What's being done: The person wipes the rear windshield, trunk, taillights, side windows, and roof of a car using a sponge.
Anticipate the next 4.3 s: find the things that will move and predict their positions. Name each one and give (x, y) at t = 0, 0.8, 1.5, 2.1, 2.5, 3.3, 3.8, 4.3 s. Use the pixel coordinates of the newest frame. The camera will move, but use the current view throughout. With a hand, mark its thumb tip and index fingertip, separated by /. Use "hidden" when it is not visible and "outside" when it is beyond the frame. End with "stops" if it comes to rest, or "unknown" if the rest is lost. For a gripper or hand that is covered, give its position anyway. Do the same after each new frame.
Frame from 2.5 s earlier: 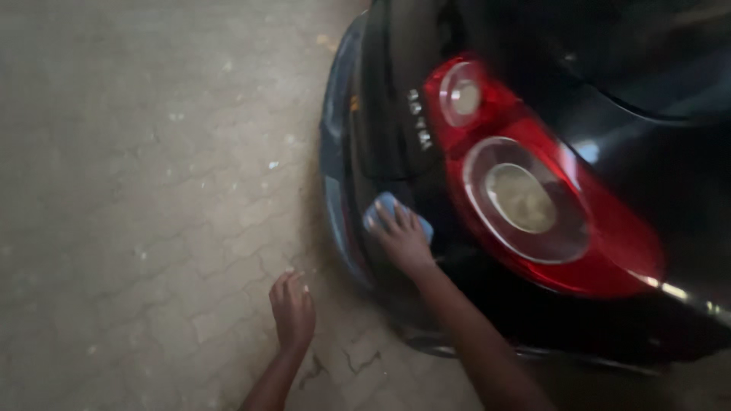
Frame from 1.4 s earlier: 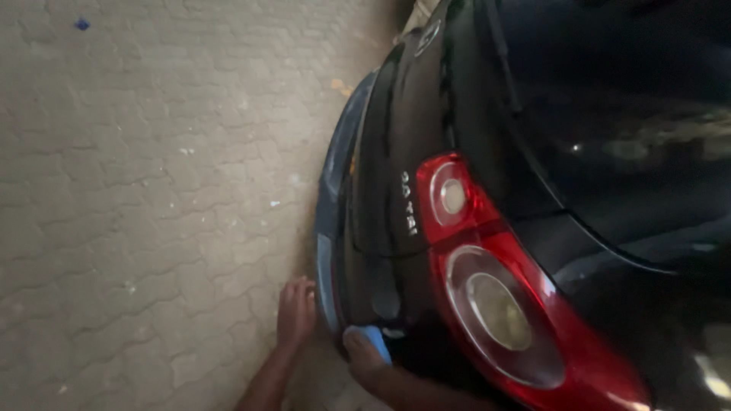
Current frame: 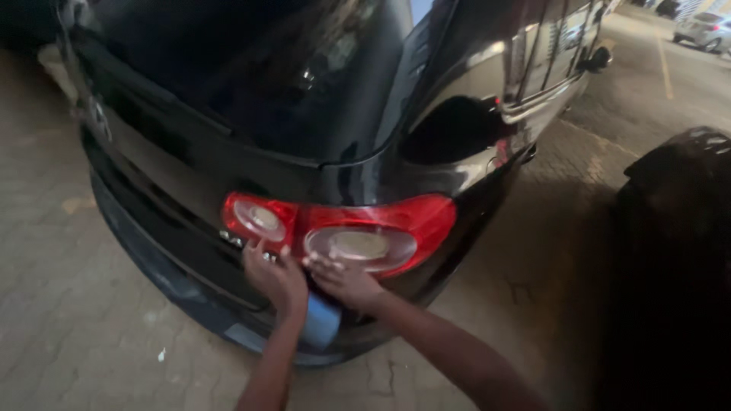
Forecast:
blue sponge: (319, 320) outside outside outside outside outside (222, 401) (320, 321)
left hand: (287, 257)/(268, 248) (301, 323)/(303, 319) outside outside outside outside outside (353, 364)/(318, 350)
right hand: (331, 289)/(312, 272) (384, 321)/(372, 299) outside outside outside outside outside/(226, 388) (348, 354)/(358, 317)

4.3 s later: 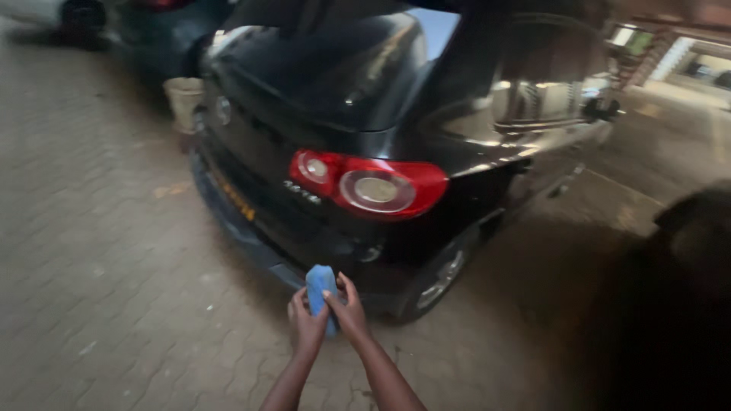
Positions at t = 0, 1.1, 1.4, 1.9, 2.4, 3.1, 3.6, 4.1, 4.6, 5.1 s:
blue sponge: (322, 296) (436, 153) (443, 150) (467, 155) (430, 172) (408, 186) (412, 186) (399, 168) (434, 159) (432, 144)
left hand: (329, 299)/(307, 288) (397, 140)/(395, 129) (413, 104)/(406, 87) (459, 124)/(453, 94) (426, 127)/(424, 136) (399, 135)/(416, 149) (393, 129)/(394, 133) (404, 132)/(390, 114) (411, 123)/(400, 116) (415, 139)/(404, 114)
right hand: (327, 295)/(341, 275) (434, 140)/(460, 129) (457, 128)/(452, 126) (477, 143)/(468, 139) (461, 136)/(471, 130) (414, 139)/(430, 121) (414, 149)/(421, 150) (403, 135)/(414, 131) (422, 144)/(444, 126) (430, 139)/(436, 116)

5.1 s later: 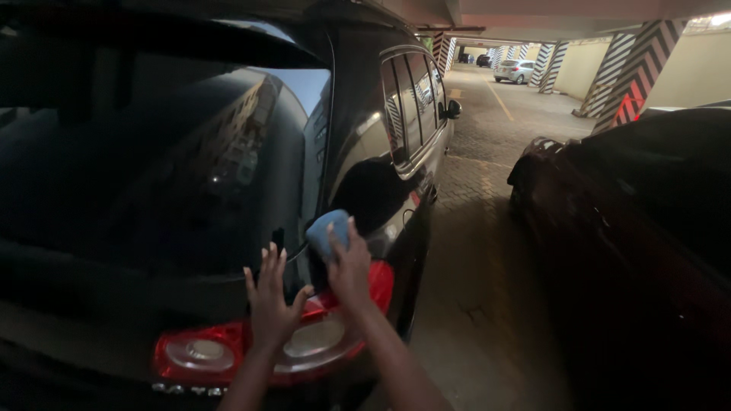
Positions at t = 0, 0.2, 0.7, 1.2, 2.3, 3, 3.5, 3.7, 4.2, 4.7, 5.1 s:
blue sponge: (330, 234) (359, 212) (301, 288) (323, 173) (320, 109) (326, 167) (338, 84) (340, 91) (346, 99) (334, 140) (346, 81)
left hand: (310, 286)/(281, 250) (313, 290)/(282, 252) (300, 288)/(276, 254) (298, 287)/(270, 257) (291, 279)/(267, 257) (284, 240)/(272, 225) (281, 174)/(273, 159) (283, 174)/(272, 159) (287, 174)/(274, 160) (290, 175)/(275, 158) (287, 171)/(274, 151)
right hand: (331, 258)/(329, 227) (350, 228)/(361, 201) (308, 318)/(298, 292) (327, 202)/(318, 166) (318, 130)/(312, 102) (320, 183)/(311, 158) (326, 93)/(321, 77) (329, 100)/(326, 81) (332, 105)/(331, 86) (320, 144)/(317, 122) (330, 83)/(330, 70)

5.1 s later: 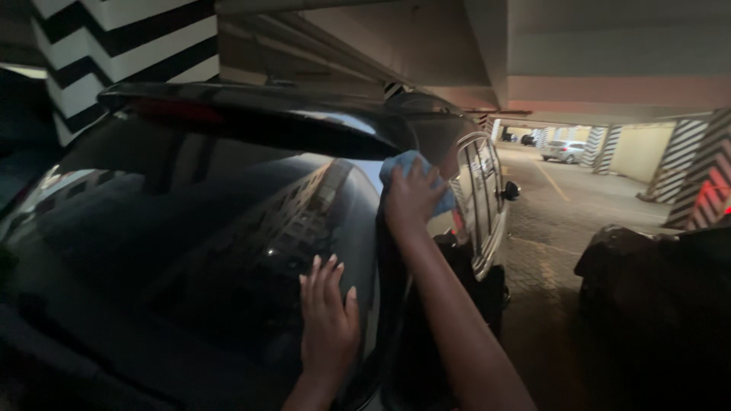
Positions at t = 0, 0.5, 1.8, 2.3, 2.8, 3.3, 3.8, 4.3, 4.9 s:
blue sponge: (416, 184) (372, 183) (380, 404) (365, 232) (340, 175) (312, 219) (273, 348) outside (261, 340)
left hand: (352, 292)/(338, 267) (352, 296)/(323, 264) (364, 387)/(364, 355) (391, 244)/(379, 214) (341, 167)/(336, 149) (319, 230)/(318, 203) (273, 388)/(278, 346) outside (264, 375)/(263, 329)
right hand: (398, 186)/(398, 173) (367, 201)/(354, 179) outside/(358, 403) (346, 268)/(356, 221) (317, 192)/(318, 162) (297, 244)/(301, 207) (243, 382)/(252, 334) outside (249, 368)/(249, 324)

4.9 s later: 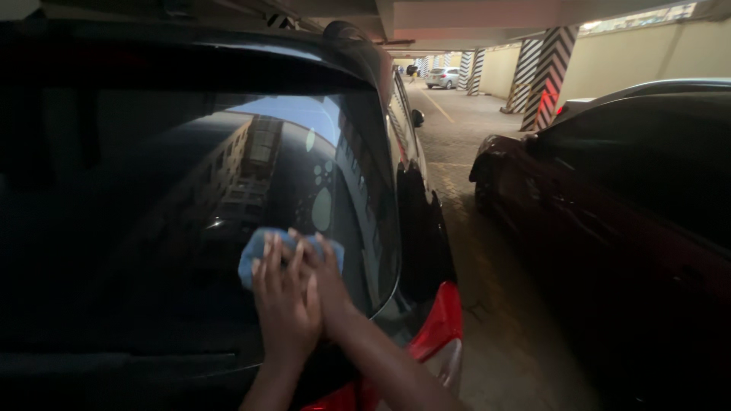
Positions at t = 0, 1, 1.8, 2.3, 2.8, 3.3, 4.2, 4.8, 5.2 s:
blue sponge: (290, 259) (386, 100) (470, 233) (443, 282) (441, 203) (439, 307) (403, 290) (416, 318) (340, 379)
left hand: (312, 278)/(296, 245) (421, 111)/(417, 96) (487, 256)/(480, 249) (471, 303)/(455, 278) (387, 338)/(368, 320) (390, 320)/(377, 304) (385, 312)/(368, 294) (322, 370)/(304, 346) (313, 381)/(289, 351)
right hand: (278, 289)/(267, 253) (386, 122)/(397, 91) (474, 228)/(477, 217) (454, 276)/(454, 254) (442, 228)/(440, 194) (430, 324)/(424, 302) (406, 317)/(386, 294) (423, 350)/(409, 315) outside/(312, 391)

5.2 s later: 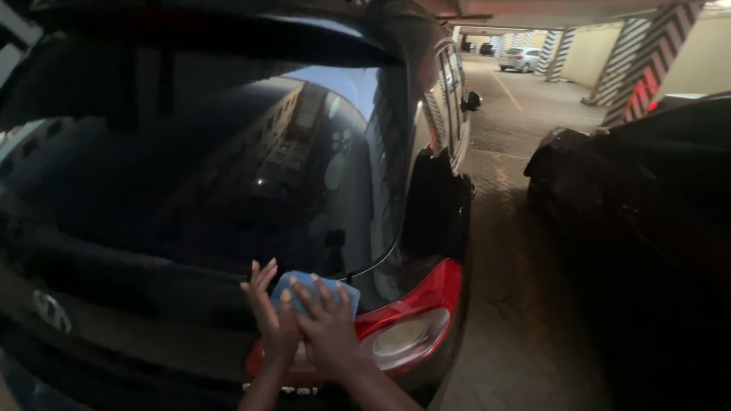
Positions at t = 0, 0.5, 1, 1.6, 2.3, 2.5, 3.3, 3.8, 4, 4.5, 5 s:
blue sponge: (315, 299) (423, 267) (468, 280) (456, 316) (489, 270) (450, 287) (305, 223) (279, 175) (256, 156) (127, 145) (102, 169)
left hand: (289, 291)/(275, 266) (344, 289)/(339, 270) (398, 283)/(378, 267) (401, 284)/(378, 271) (410, 280)/(393, 268) (406, 279)/(387, 267) (168, 408)/(165, 389) outside (25, 410)/(32, 398) outside/(9, 318) (7, 287)/(22, 284)
right hand: (305, 332)/(290, 302) (422, 286)/(421, 261) (477, 304)/(467, 278) (461, 348)/(442, 322) (485, 288)/(485, 260) (445, 316)/(434, 285) (292, 241)/(278, 205) (270, 190)/(258, 159) (239, 170)/(233, 139) (109, 158)/(98, 128) (84, 181)/(83, 162)

